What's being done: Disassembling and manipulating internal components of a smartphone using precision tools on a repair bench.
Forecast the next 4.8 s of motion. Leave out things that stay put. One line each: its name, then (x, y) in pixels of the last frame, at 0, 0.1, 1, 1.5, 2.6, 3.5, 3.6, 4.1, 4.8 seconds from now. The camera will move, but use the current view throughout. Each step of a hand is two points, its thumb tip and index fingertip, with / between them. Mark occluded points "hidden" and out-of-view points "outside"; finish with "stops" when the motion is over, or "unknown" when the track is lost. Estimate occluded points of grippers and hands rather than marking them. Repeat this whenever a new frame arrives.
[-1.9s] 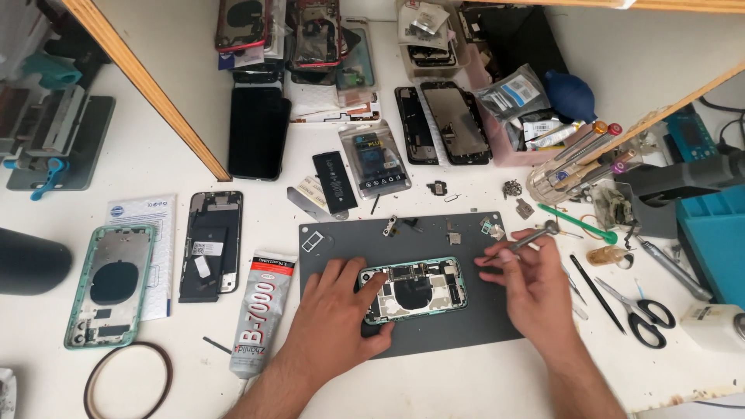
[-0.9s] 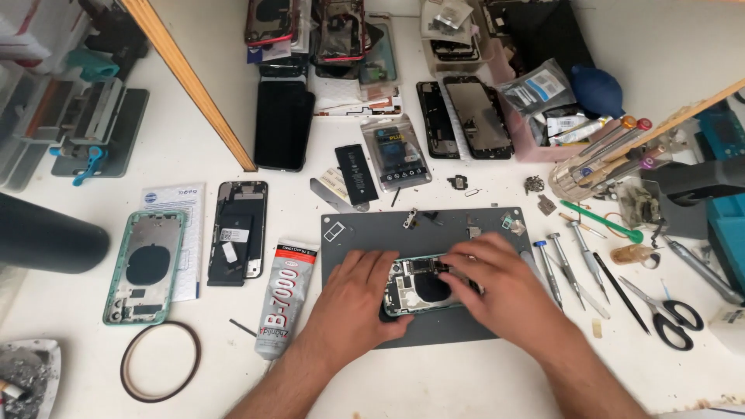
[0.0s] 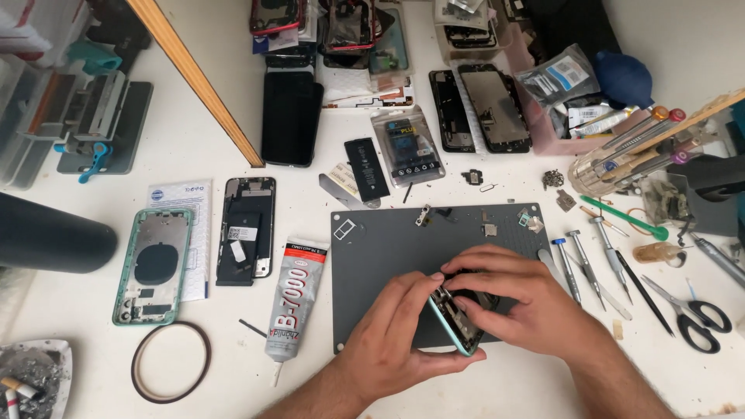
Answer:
opened mint-green phone with internal components: (456, 317) (458, 317) (455, 314) (453, 313) (438, 280) stops
silver precision screwdriver: (587, 267) (587, 267) (587, 267) (587, 267) (583, 258) (585, 232) (586, 234) (558, 245) (544, 248)
left hand: (485, 359)/(434, 280) (486, 356)/(434, 281) (482, 347)/(434, 280) (478, 341)/(434, 286) (409, 315)/(396, 262) (413, 314)/(405, 262) stops
right hand: (459, 301)/(447, 288) (459, 299)/(448, 286) (460, 295)/(448, 279) (454, 292)/(445, 281) (582, 262)/(580, 271) (560, 250)/(574, 235) (559, 249)/(574, 227) (541, 260)/(583, 224) (528, 262)/(561, 223)

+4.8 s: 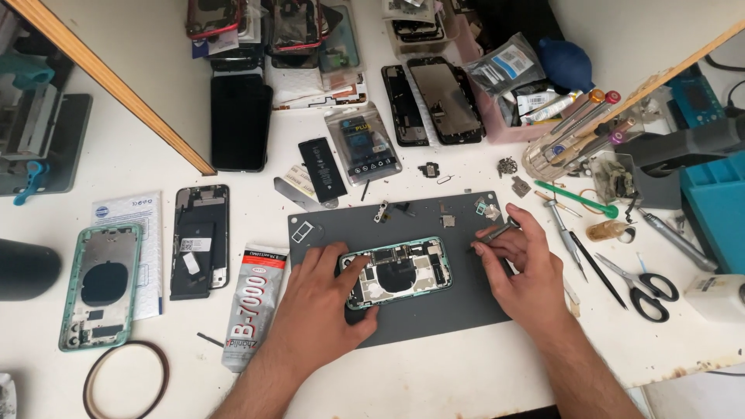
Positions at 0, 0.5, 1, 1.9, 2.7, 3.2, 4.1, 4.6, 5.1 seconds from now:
silver precision screwdriver: (495, 234) (508, 222) (510, 221) (427, 242) (368, 251) (358, 259) (353, 262) (353, 257) (356, 256)
right hand: (482, 249)/(509, 209) (491, 239)/(526, 196) (491, 239)/(527, 197) (421, 262)/(446, 213) (379, 263)/(389, 222) (373, 266)/(374, 240) (374, 264)/(373, 252) (378, 258)/(372, 239) (373, 262)/(372, 244)

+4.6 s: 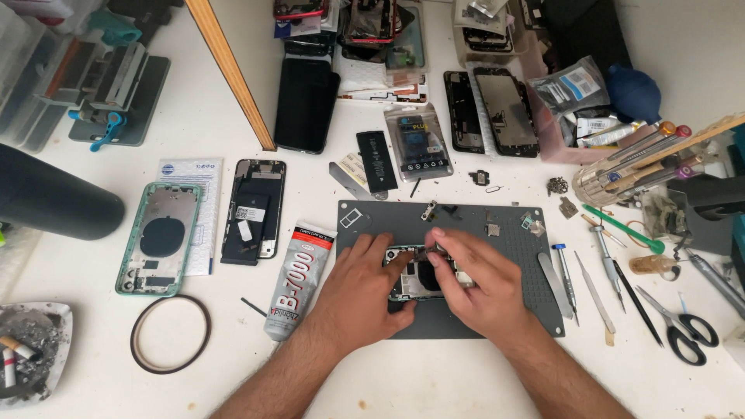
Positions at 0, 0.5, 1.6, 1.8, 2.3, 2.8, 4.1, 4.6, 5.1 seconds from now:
opened mint-green phone with internal components: (432, 272) (433, 272) (431, 273) (431, 273) (431, 273) (431, 272) (463, 307) (449, 277) (420, 278)
silver precision screwdriver: (431, 247) (435, 245) (428, 251) (429, 247) (427, 252) (426, 251) hidden hidden (497, 289)
left hand: (411, 304)/(408, 252) (412, 305)/(408, 253) (412, 305)/(403, 254) (413, 305)/(407, 249) (413, 305)/(405, 252) (412, 305)/(404, 253) (482, 347)/(442, 275) (451, 325)/(450, 255) (387, 266)/(386, 296)
right hand: (435, 254)/(435, 235) (430, 258)/(437, 240) (425, 260)/(433, 245) (432, 259)/(436, 239) (426, 263)/(432, 250) (424, 262)/(431, 249) (470, 331)/(431, 265) (421, 331)/(458, 244) (456, 271)/(440, 258)

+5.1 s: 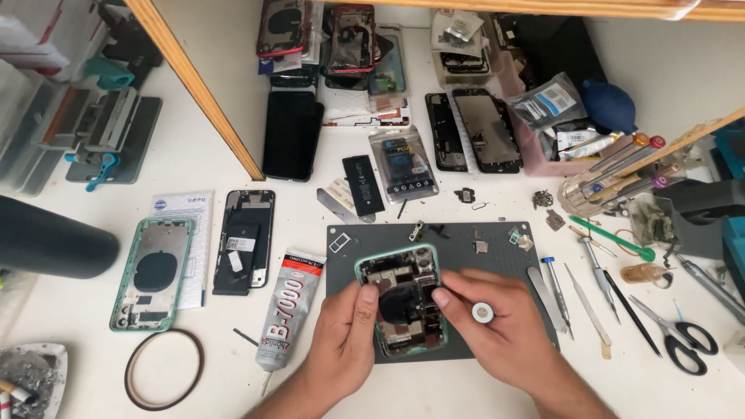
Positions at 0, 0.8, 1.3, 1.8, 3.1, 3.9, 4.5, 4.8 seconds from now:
opened mint-green phone with internal components: (403, 301) (391, 322) (383, 319) (381, 307) (387, 300) (391, 306) stops
silver precision screwdriver: (477, 310) (456, 348) (443, 350) (440, 344) (474, 288) (424, 272) (416, 274) (408, 277)
left hand: (369, 292)/(372, 320) (397, 324)/(369, 314) (398, 323)/(357, 314) (401, 317)/(367, 306) (389, 277)/(385, 255) (389, 279)/(385, 259) stops
right hand: (437, 293)/(421, 281) (422, 322)/(406, 301) (412, 325)/(399, 309) (408, 319)/(397, 300) (472, 295)/(459, 284) (416, 280)/(433, 258) (415, 283)/(423, 261) (408, 293)/(416, 269)

